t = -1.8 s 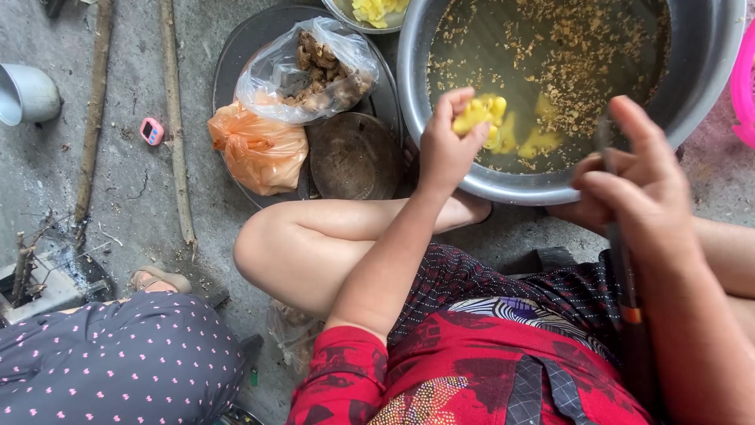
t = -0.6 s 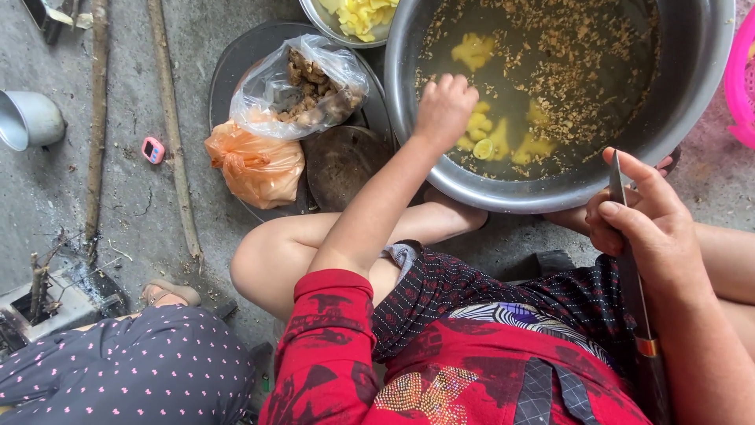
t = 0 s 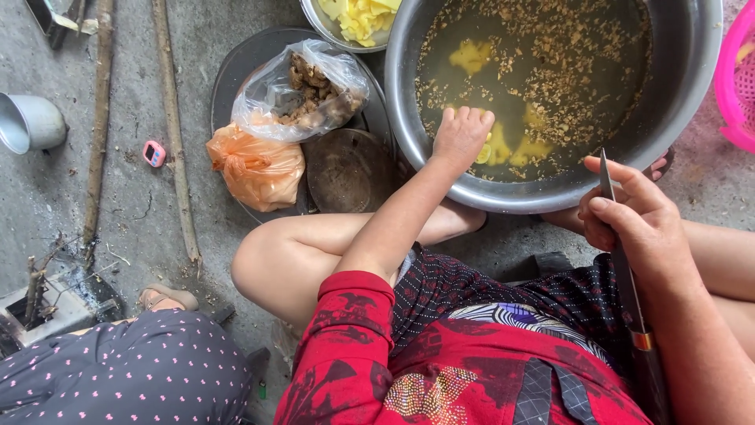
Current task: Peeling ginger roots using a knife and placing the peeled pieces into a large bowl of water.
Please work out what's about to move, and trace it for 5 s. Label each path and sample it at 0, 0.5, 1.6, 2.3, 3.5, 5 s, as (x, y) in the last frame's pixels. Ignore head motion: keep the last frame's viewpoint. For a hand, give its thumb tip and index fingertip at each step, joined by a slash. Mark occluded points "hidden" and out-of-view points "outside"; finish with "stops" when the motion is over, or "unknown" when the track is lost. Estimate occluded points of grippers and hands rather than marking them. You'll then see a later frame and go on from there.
long kitchen knife: (630, 295) (606, 292) (581, 286) stops
peeled ginger root: (485, 137) (494, 119) (496, 153) (494, 144) (480, 144) (472, 139)
left hand: (485, 129)/(479, 121) (495, 142)/(486, 111) (496, 172)/(495, 142) (490, 164)/(484, 137) (459, 160)/(466, 117) (466, 150)/(461, 105)
right hand: (597, 208)/(591, 160) (561, 208)/(564, 152) (525, 198)/(524, 138) (522, 198)/(529, 136) (525, 200)/(525, 146) (517, 211)/(519, 162)

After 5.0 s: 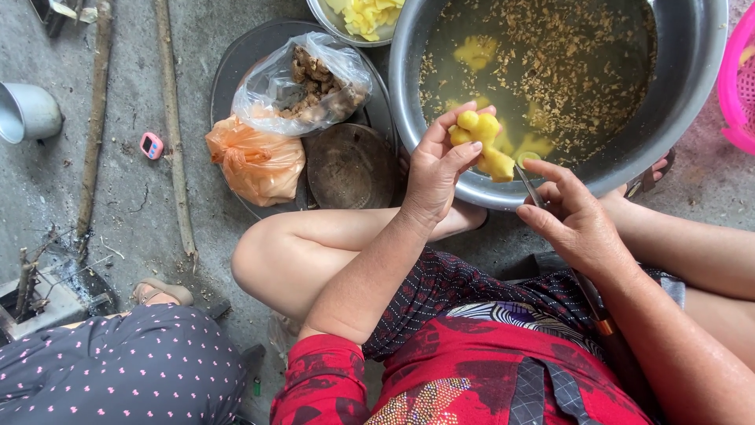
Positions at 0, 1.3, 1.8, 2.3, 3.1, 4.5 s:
peeled ginger root: (484, 141) (502, 150) (496, 149) (495, 156) (500, 151) (506, 165)
left hand: (476, 151)/(472, 106) (496, 164)/(499, 123) (494, 158)/(489, 120) (493, 164)/(486, 127) (494, 167)/(494, 126) (509, 184)/(509, 138)
right hand: (525, 215)/(528, 165) (513, 220)/(556, 141) unknown

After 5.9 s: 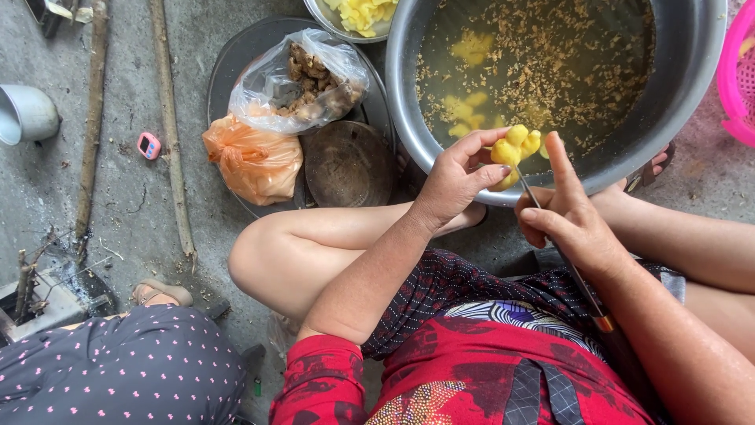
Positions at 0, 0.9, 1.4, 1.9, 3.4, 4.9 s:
peeled ginger root: (513, 151) (517, 154) (513, 155) (511, 156) (517, 158) (520, 137)
left hand: (504, 175)/(511, 132) (505, 180)/(516, 137) (503, 175)/(509, 134) (498, 170)/(506, 131) (498, 178)/(517, 146) (502, 178)/(503, 119)
right hand: (529, 216)/(551, 131) (537, 214)/(543, 139) (546, 207)/(538, 139) (542, 206)/(535, 137) (539, 210)/(528, 147) (531, 214)/(527, 148)

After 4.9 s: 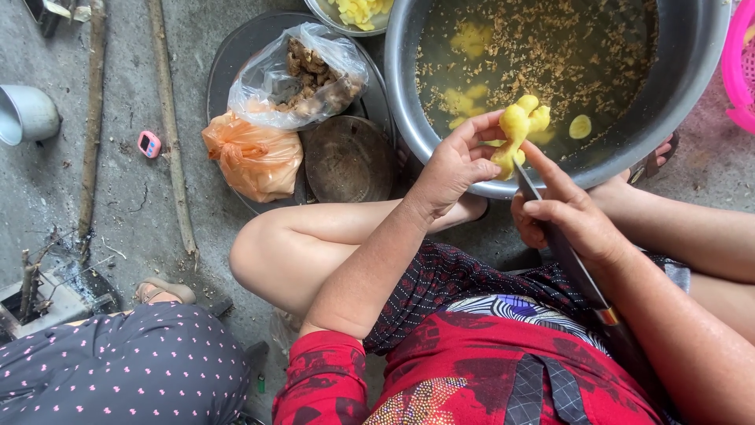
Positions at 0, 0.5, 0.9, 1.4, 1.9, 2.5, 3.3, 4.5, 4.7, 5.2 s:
long kitchen knife: (585, 283) (587, 285) (588, 287) (588, 288) (607, 281) (602, 268) (617, 263) (596, 266) (582, 269) (590, 269)
peeled ginger root: (519, 130) (519, 132) (523, 141) (533, 138) (519, 140) (478, 21) (494, 10) stops
peeled ginger root: hidden hidden hidden hidden hidden hidden hidden (509, 125) (501, 136) (502, 146)
left hand: (502, 171)/(502, 112) (500, 159)/(499, 117) (499, 155)/(514, 127) (497, 152)/(522, 134) (488, 149)/(510, 135) (458, 37)/(462, 26) (483, 104)/(481, 109) (494, 135)/(512, 101) (490, 161)/(507, 110) (494, 169)/(514, 134)
right hand: (532, 207)/(526, 140) (527, 214)/(528, 136) (529, 217)/(520, 147) (525, 218)/(522, 146) (555, 197)/(559, 129) (552, 186)/(558, 134) (575, 178)/(588, 122) (551, 178)/(563, 120) (528, 190)/(540, 121) (538, 193)/(536, 128)

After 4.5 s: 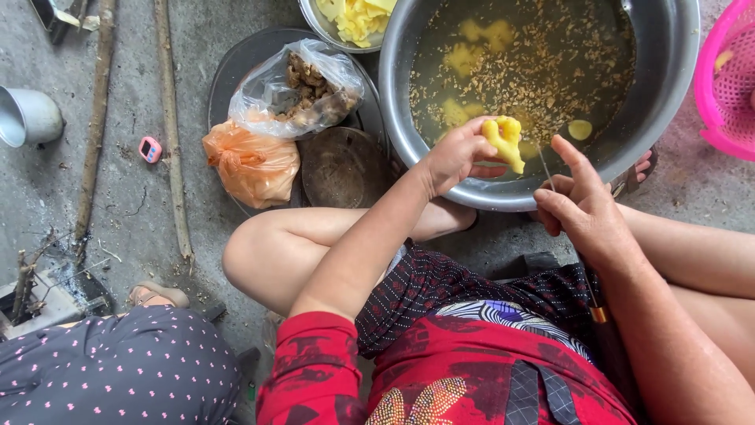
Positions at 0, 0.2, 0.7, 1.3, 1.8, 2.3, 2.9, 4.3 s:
long kitchen knife: (587, 281) (574, 284) (582, 284) (580, 291) (581, 285) (577, 288) stops
peeled ginger root: (504, 142) (496, 152) (497, 162) (498, 162) (496, 159) (494, 155) (498, 156) (505, 160)
left hand: (489, 151)/(507, 119) (485, 175)/(502, 127) (489, 184)/(509, 150) (484, 173)/(515, 145) (491, 182)/(510, 139) (483, 167)/(498, 124) (490, 169)/(506, 123) (500, 185)/(504, 154)
right hand: (544, 194)/(556, 138) (522, 205)/(534, 138) (532, 208)/(529, 145) (531, 218)/(526, 151) (534, 210)/(526, 148) (527, 215)/(515, 160) (521, 222)/(514, 155) (526, 218)/(526, 143)

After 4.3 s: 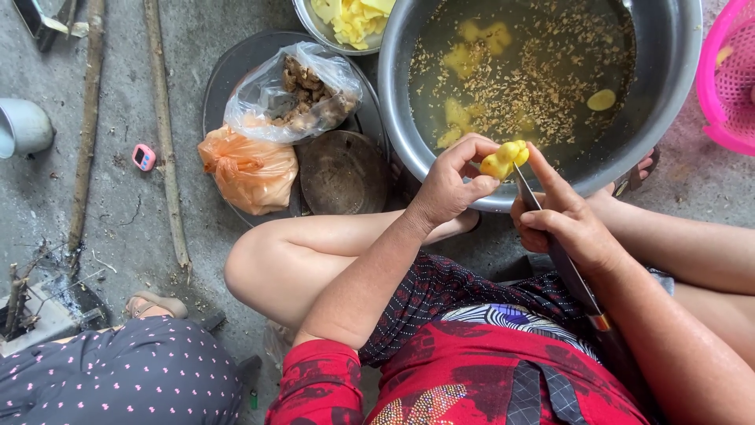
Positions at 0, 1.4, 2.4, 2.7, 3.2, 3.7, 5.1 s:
left hand: (500, 184)/(503, 153) (508, 182)/(500, 150) (487, 158)/(502, 136) (481, 161)/(500, 136) (489, 162)/(495, 137) (488, 174)/(505, 155) (496, 186)/(500, 165)

